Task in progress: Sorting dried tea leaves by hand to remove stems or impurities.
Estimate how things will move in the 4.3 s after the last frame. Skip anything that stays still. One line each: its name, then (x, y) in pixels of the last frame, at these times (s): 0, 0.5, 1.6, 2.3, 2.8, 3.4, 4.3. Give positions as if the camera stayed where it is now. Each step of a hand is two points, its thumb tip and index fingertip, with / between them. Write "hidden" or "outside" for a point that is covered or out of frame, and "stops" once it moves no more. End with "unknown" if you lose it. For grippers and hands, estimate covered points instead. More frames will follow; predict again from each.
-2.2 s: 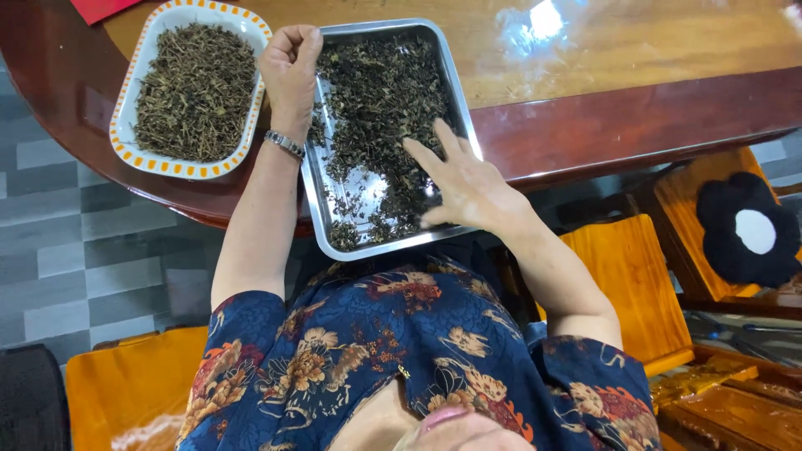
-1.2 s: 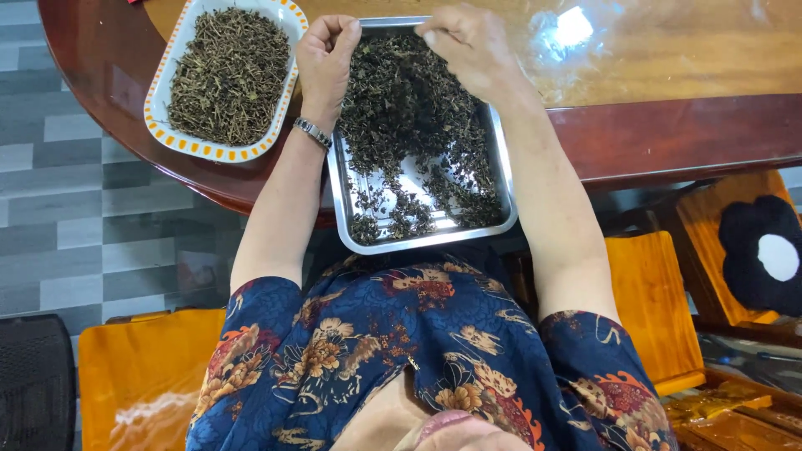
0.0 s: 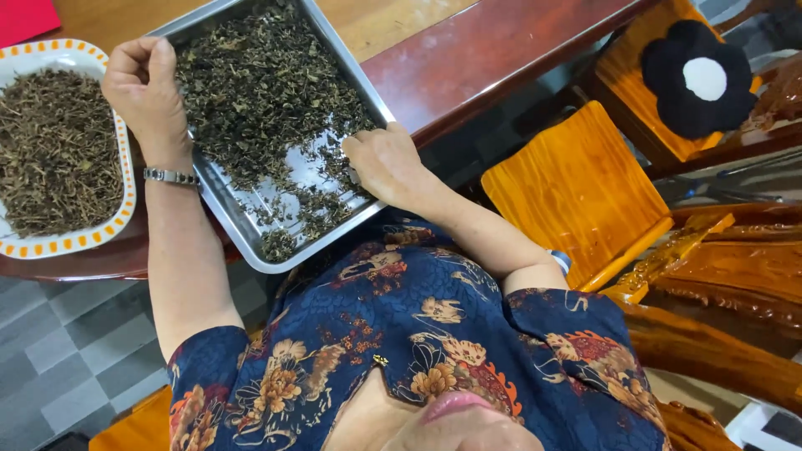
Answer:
left hand: (165, 41)/(163, 43) (159, 45)/(157, 47) (164, 48)/(164, 50) (162, 49)/(160, 50) (211, 68)/(210, 67) (196, 63)/(204, 64) (200, 35)/(203, 41)
right hand: (362, 154)/(366, 162) (330, 127)/(330, 104) (229, 154)/(189, 60) (196, 74)/(184, 28) (257, 55)/(247, 47) (261, 76)/(259, 74) (266, 70)/(258, 72)

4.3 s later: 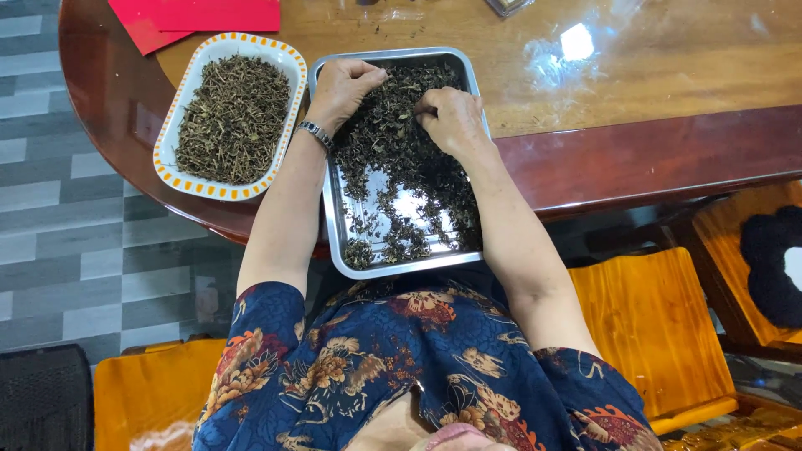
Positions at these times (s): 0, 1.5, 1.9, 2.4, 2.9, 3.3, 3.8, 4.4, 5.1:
left hand: (386, 74)/(385, 78) (397, 81)/(396, 73) (385, 73)/(384, 79) (373, 72)/(372, 68) (379, 77)/(381, 79) (386, 99)/(387, 93) (375, 97)/(375, 95) (379, 99)/(377, 102) (396, 119)/(383, 122)
right hand: (422, 116)/(415, 115) (407, 85)/(404, 81) (412, 78)/(408, 74) (391, 87)/(392, 69) (427, 86)/(419, 86) (420, 92)/(415, 86) (412, 112)/(407, 116) (420, 96)/(414, 104) (424, 77)/(425, 89)

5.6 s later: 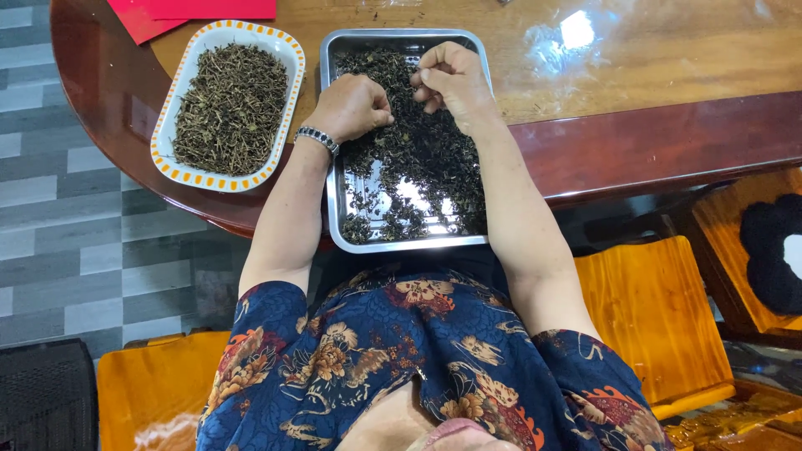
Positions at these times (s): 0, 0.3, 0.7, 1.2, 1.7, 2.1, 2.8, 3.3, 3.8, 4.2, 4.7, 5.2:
left hand: (392, 121)/(386, 119) (389, 100)/(391, 107) (387, 87)/(385, 92) (384, 74)/(384, 82) (380, 56)/(374, 70) (372, 44)/(371, 60) (426, 134)/(430, 123) (412, 124)/(414, 123) (414, 124)/(410, 125) (396, 83)/(394, 96) (377, 41)/(379, 65) (377, 38)/(372, 52)
right hand: (423, 74)/(423, 68) (423, 106)/(426, 97) (409, 131)/(413, 124) (436, 103)/(450, 102) (407, 84)/(405, 82) (436, 90)/(440, 83) (433, 134)/(437, 127) (457, 122)/(448, 117) (449, 124)/(445, 122) (420, 162)/(425, 161) (413, 138)/(413, 140) (365, 126)/(372, 128)

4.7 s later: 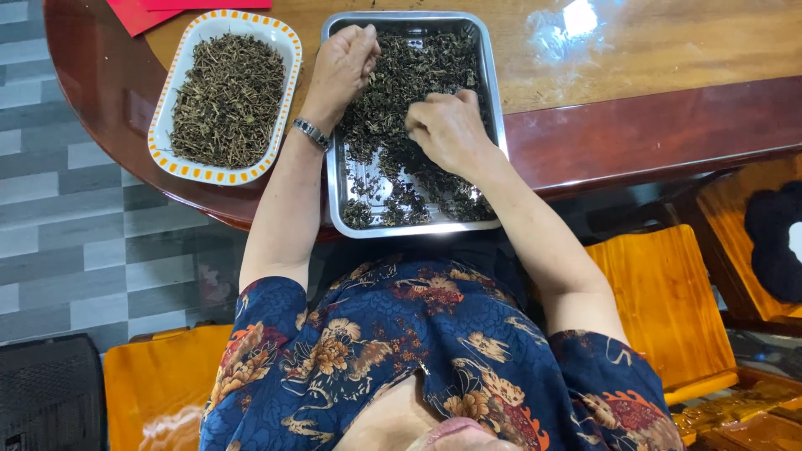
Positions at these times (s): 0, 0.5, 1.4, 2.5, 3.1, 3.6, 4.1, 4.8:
left hand: (374, 30)/(376, 56) (373, 28)/(369, 42) (369, 28)/(370, 50) (364, 29)/(369, 50) (402, 70)/(395, 66) (368, 33)/(361, 47) (361, 23)/(353, 39) (363, 35)/(373, 37)
right hand: (412, 130)/(412, 132) (363, 118)/(371, 120) (431, 76)/(429, 54) (391, 93)/(389, 97) (393, 63)/(390, 79) (373, 129)/(375, 135) (385, 101)/(385, 105) (370, 138)/(381, 107)

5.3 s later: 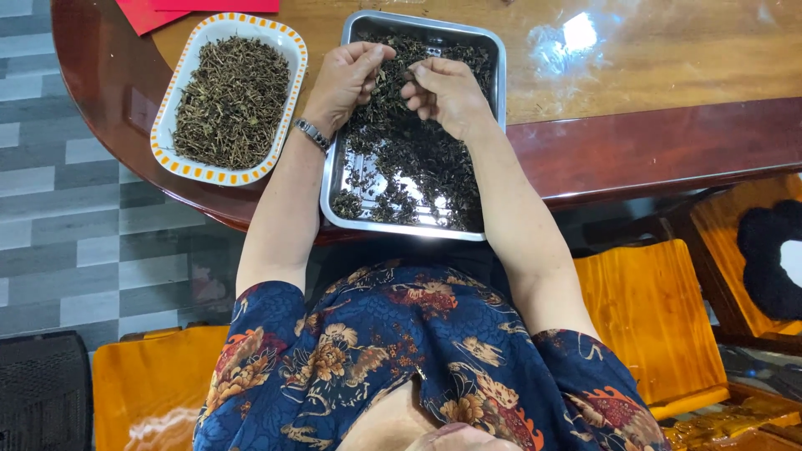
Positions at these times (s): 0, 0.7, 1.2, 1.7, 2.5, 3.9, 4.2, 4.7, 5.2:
left hand: (384, 50)/(392, 57) (380, 42)/(385, 46) (381, 46)/(384, 51) (381, 48)/(383, 52) (403, 95)/(407, 90) (394, 106)/(391, 106) (392, 74)/(386, 87) (391, 67)/(386, 77) (411, 81)/(405, 69)
right hand: (414, 70)/(408, 76) (360, 113)/(366, 65) (412, 65)/(430, 56) (434, 100)/(422, 85) (430, 65)/(430, 60) (421, 66)/(428, 72) (428, 77)/(422, 73) (417, 103)/(415, 107) (406, 77)/(405, 83)

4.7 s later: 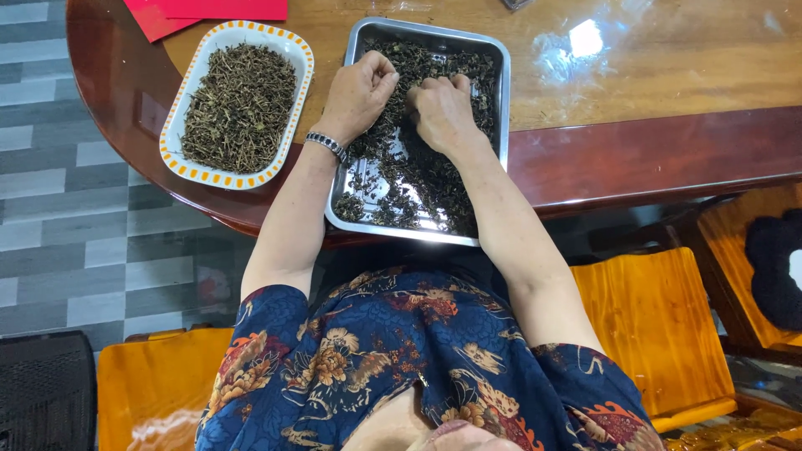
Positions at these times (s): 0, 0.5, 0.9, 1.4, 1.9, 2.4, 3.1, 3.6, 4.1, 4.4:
left hand: (396, 74)/(391, 84) (415, 88)/(410, 77) (413, 87)/(410, 76) (372, 44)/(371, 53) (366, 40)/(359, 44) (399, 66)/(403, 59) (360, 33)/(357, 43) (355, 29)/(350, 43) (389, 57)/(394, 53) (395, 65)/(394, 67)
right hand: (421, 109)/(419, 114) (410, 84)/(409, 90) (408, 87)/(412, 90) (399, 129)/(397, 132) (385, 104)/(386, 108) (405, 78)/(402, 79) (363, 117)/(354, 117) (367, 98)/(372, 108) (401, 77)/(405, 81) (412, 72)/(410, 73)

